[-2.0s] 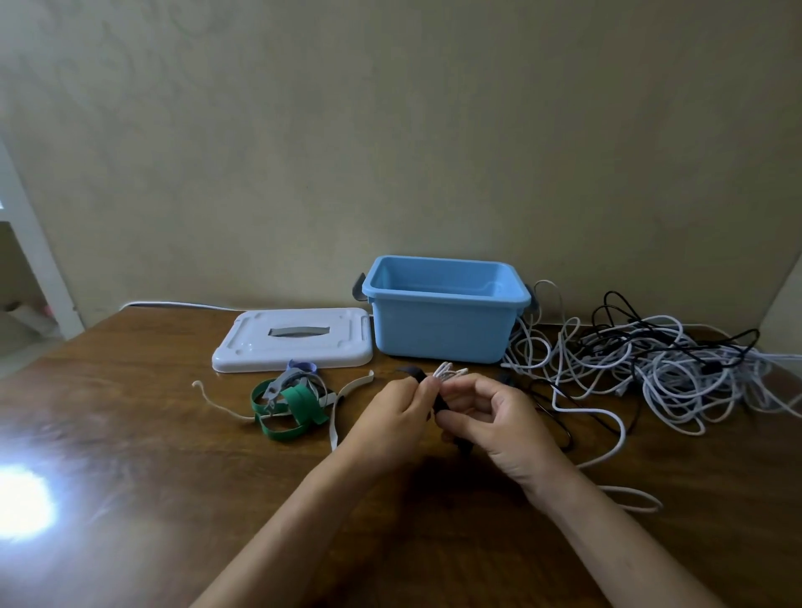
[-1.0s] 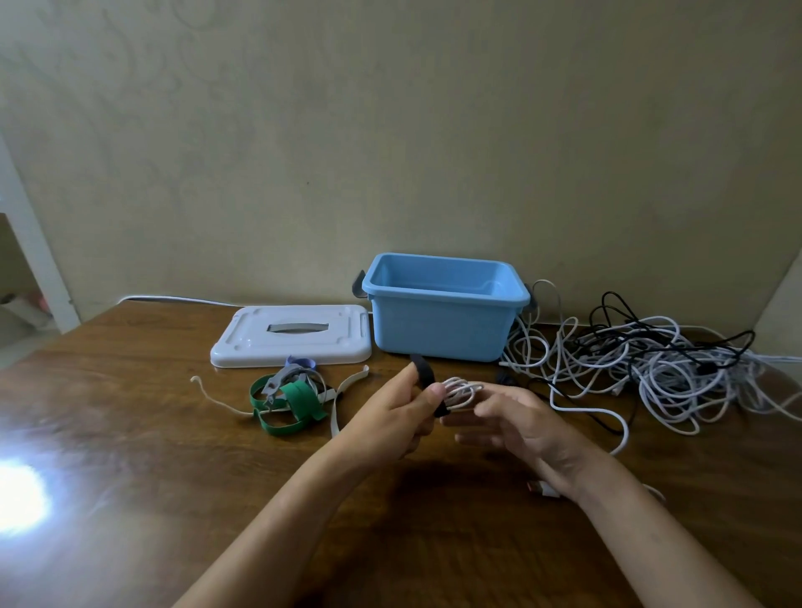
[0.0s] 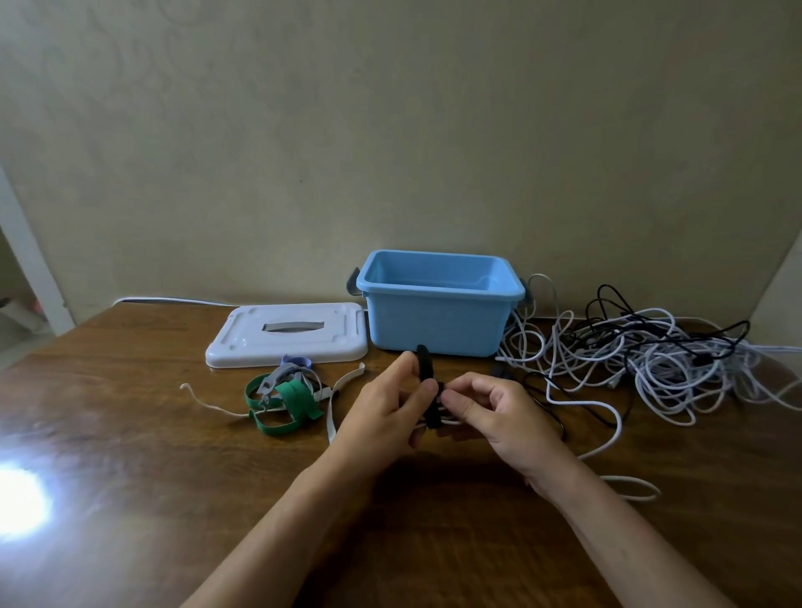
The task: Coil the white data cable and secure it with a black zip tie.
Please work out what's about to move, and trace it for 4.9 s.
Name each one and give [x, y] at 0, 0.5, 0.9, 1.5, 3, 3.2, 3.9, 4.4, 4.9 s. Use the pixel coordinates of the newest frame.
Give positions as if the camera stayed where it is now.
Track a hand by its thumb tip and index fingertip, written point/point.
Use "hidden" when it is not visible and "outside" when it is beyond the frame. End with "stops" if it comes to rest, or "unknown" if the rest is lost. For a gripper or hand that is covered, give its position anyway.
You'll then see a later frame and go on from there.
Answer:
black strap tie: [429, 389] [428, 398] [425, 397] [424, 388] [435, 409] [439, 408] [433, 397] [433, 404] [441, 409]
left hand: [434, 382]/[435, 383] [432, 383]/[429, 393] [432, 381]/[430, 388] [433, 377]/[429, 380] [441, 397]/[433, 410] [441, 397]/[436, 409] [438, 403]/[431, 403] [437, 411]/[432, 399] [446, 410]/[440, 405]
right hand: [442, 395]/[434, 396] [438, 408]/[428, 413] [426, 416]/[426, 411] [438, 387]/[423, 404] [444, 420]/[444, 411] [449, 419]/[445, 411] [445, 396]/[440, 385] [451, 418]/[441, 402] [452, 410]/[446, 404]

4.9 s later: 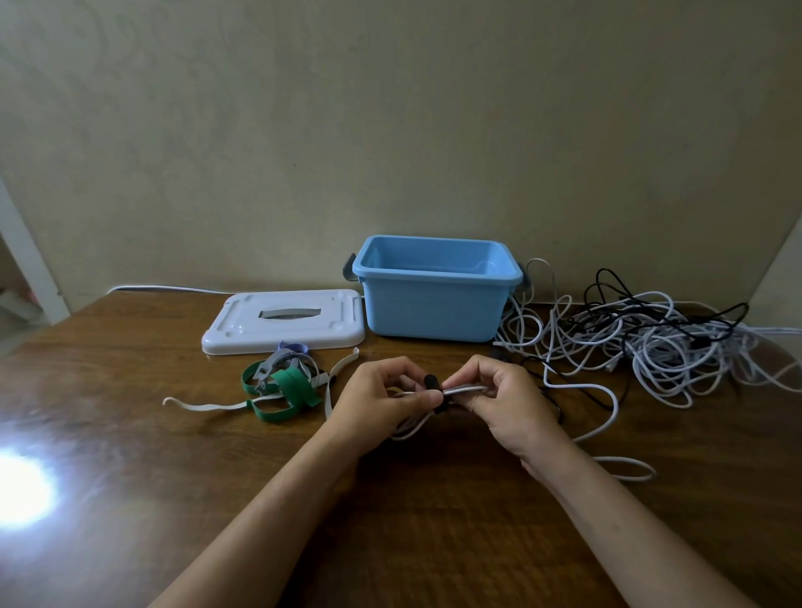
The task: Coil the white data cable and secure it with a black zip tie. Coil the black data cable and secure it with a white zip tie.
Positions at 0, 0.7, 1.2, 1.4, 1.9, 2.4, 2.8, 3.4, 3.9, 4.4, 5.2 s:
coiled white data cable: [437, 401] [434, 401] [424, 381] [420, 384] [407, 379] [424, 345] [428, 346] [404, 346] [397, 359] [386, 346] [386, 346]
black strap tie: [437, 392] [439, 396] [427, 375] [421, 372] [400, 361] [423, 332] [423, 333] [403, 342] [391, 349] [379, 356] [379, 356]
black data cable: [549, 399] [549, 399] [549, 399] [549, 399] [549, 399] [549, 399] [549, 399] [549, 399] [505, 382] [449, 329] [392, 388]
left hand: [442, 393]/[436, 389] [438, 396]/[440, 388] [428, 376]/[413, 373] [428, 375]/[415, 374] [418, 360]/[399, 346] [422, 367]/[419, 330] [426, 384]/[433, 343] [412, 370]/[418, 353] [408, 370]/[411, 358] [454, 389]/[457, 348] [380, 317]/[402, 330]
right hand: [449, 394]/[442, 388] [454, 393]/[458, 393] [431, 376]/[441, 333] [427, 381]/[440, 349] [405, 397]/[424, 364] [424, 381]/[423, 351] [483, 368]/[481, 350] [435, 395]/[409, 345] [507, 389]/[510, 378] [478, 331]/[466, 327] [422, 413]/[413, 408]

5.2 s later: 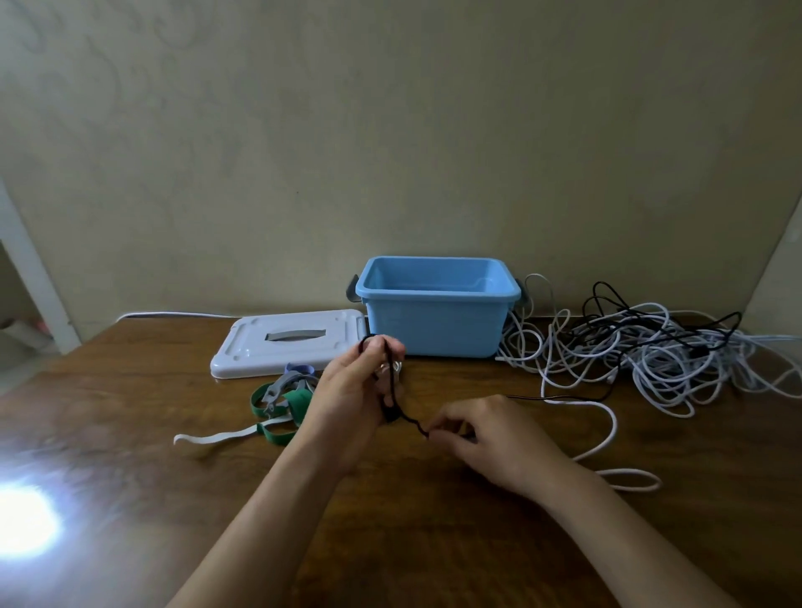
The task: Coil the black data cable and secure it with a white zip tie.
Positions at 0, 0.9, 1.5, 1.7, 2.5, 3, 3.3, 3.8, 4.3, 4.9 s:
black data cable: [399, 407] [431, 392] [434, 371] [442, 364] [409, 420] [403, 424] [414, 433] [435, 402] [431, 381] [417, 387]
left hand: [384, 338]/[405, 350] [402, 356]/[422, 364] [407, 362]/[411, 385] [408, 354]/[413, 377] [402, 340]/[416, 364] [403, 341]/[411, 375] [415, 355]/[415, 398] [432, 373]/[438, 417] [413, 356]/[407, 397] [442, 370]/[434, 391]
right hand: [427, 431]/[419, 425] [459, 384]/[446, 379] [478, 368]/[489, 401] [470, 362]/[466, 394] [405, 431]/[412, 456] [398, 447]/[418, 476] [443, 413]/[461, 433] [456, 374]/[458, 398] [477, 372]/[490, 399] [419, 416]/[416, 425]

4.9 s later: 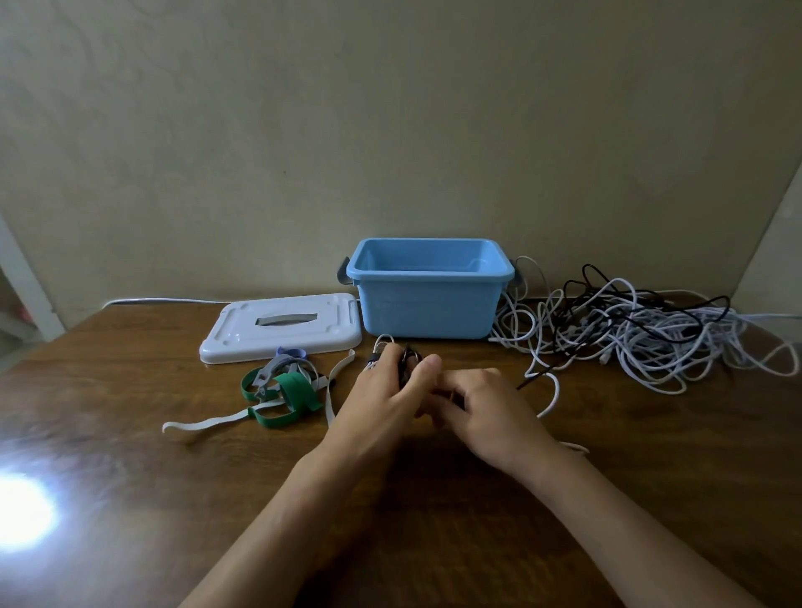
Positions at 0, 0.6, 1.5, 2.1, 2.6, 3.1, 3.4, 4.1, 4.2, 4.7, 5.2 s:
black data cable: [410, 365] [385, 397] [413, 395] [430, 358] [414, 345] [403, 377] [401, 338] [401, 345] [404, 355] [406, 361] [401, 353]
left hand: [435, 349]/[428, 371] [386, 321]/[395, 344] [400, 326]/[398, 378] [413, 344]/[390, 392] [401, 328]/[407, 357] [372, 318]/[390, 346] [410, 336]/[418, 364] [421, 345]/[413, 374] [427, 357]/[414, 370] [419, 360]/[415, 383] [419, 351]/[413, 378]
right hand: [413, 396]/[410, 405] [399, 415]/[399, 431] [453, 365]/[478, 379] [472, 339]/[486, 366] [421, 379]/[416, 400] [421, 389]/[422, 405] [392, 433]/[384, 448] [441, 380]/[478, 403] [450, 367]/[461, 386] [459, 346]/[453, 363] [466, 340]/[453, 361]

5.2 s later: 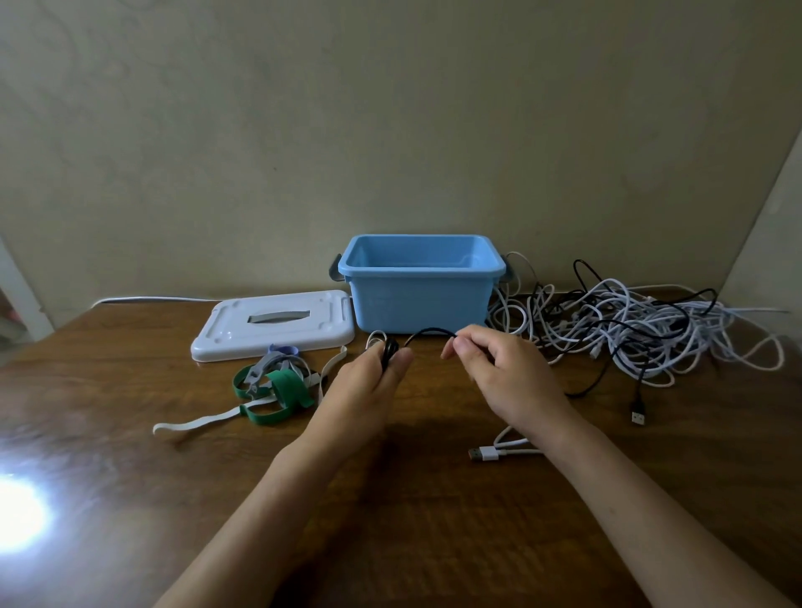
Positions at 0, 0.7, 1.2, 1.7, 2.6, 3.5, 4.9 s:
black data cable: [392, 349] [379, 358] [368, 326] [385, 338] [406, 357] [395, 351] [387, 334]
left hand: [410, 347]/[404, 374] [375, 315]/[395, 344] [388, 312]/[395, 356] [405, 337]/[399, 362] [418, 353]/[411, 364] [420, 336]/[421, 365] [394, 325]/[404, 365]
right hand: [457, 335]/[444, 356] [413, 373]/[417, 387] [376, 420]/[391, 451] [425, 382]/[441, 397] [457, 335]/[454, 355] [405, 380]/[401, 380] [418, 373]/[423, 373]

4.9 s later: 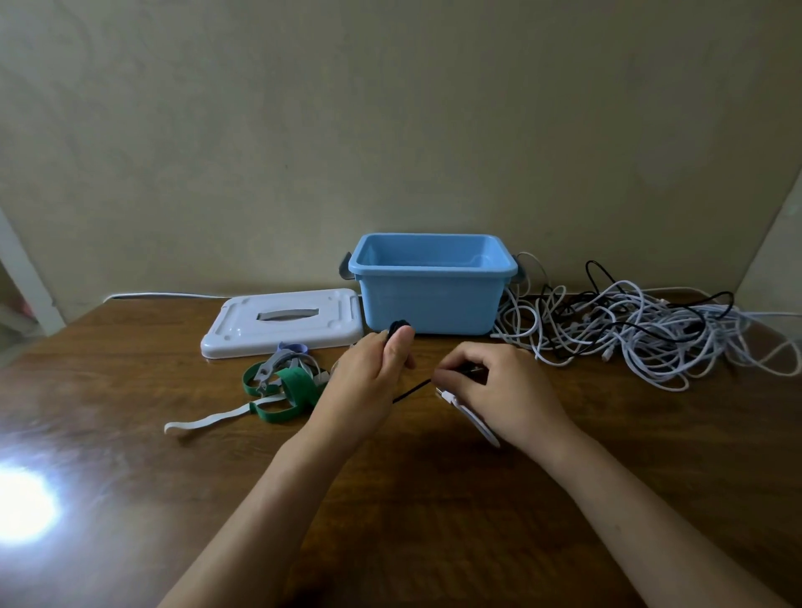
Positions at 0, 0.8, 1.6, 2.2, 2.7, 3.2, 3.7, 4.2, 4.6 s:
black data cable: [399, 333] [430, 359] [431, 363] [278, 306] [271, 300] [355, 325] [411, 341] [427, 347] [453, 348]
white strap tie: [332, 370] [332, 370] [332, 370] [328, 398] [341, 377] [418, 335] [452, 348] [438, 353] [436, 354]
left hand: [407, 325]/[415, 365] [446, 360]/[431, 393] [440, 370]/[433, 370] [274, 311]/[280, 327] [272, 303]/[285, 313] [363, 329]/[368, 345] [411, 345]/[418, 365] [427, 353]/[433, 375] [448, 368]/[443, 395]
right hand: [430, 373]/[434, 373] [454, 336]/[431, 349] [436, 338]/[436, 355] [320, 367]/[329, 357] [342, 373]/[344, 361] [424, 353]/[416, 363] [452, 355]/[446, 373] [441, 352]/[436, 380] [442, 347]/[436, 373]

